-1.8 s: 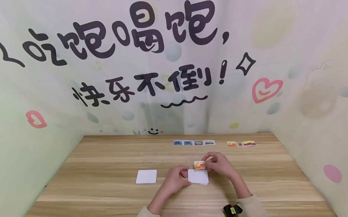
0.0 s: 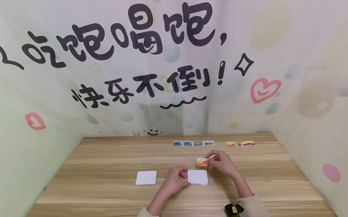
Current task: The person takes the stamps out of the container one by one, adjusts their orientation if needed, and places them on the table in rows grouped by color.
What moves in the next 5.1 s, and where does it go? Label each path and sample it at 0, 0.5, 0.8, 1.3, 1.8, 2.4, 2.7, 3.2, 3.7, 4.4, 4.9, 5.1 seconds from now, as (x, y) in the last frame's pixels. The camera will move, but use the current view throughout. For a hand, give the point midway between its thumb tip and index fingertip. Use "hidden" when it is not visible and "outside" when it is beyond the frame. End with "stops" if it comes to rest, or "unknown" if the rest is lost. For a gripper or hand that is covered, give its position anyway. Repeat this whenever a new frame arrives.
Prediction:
orange and yellow stamp: (202, 162) (204, 161) (204, 160) (205, 159) (207, 158) (208, 158) (209, 158) (210, 157) (211, 157) stops
right hand: (205, 160) (206, 159) (207, 159) (209, 158) (210, 157) (211, 157) (212, 156) (213, 156) (214, 155) stops

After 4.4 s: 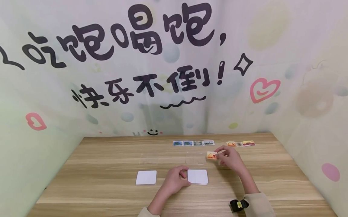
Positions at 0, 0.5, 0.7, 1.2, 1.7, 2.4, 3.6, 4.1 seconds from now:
orange and yellow stamp: (212, 156) (213, 155) (213, 155) (215, 154) (216, 153) (218, 153) (220, 150) (221, 149)
right hand: (215, 154) (216, 154) (216, 153) (217, 153) (219, 152) (221, 152) (223, 149) (224, 147)

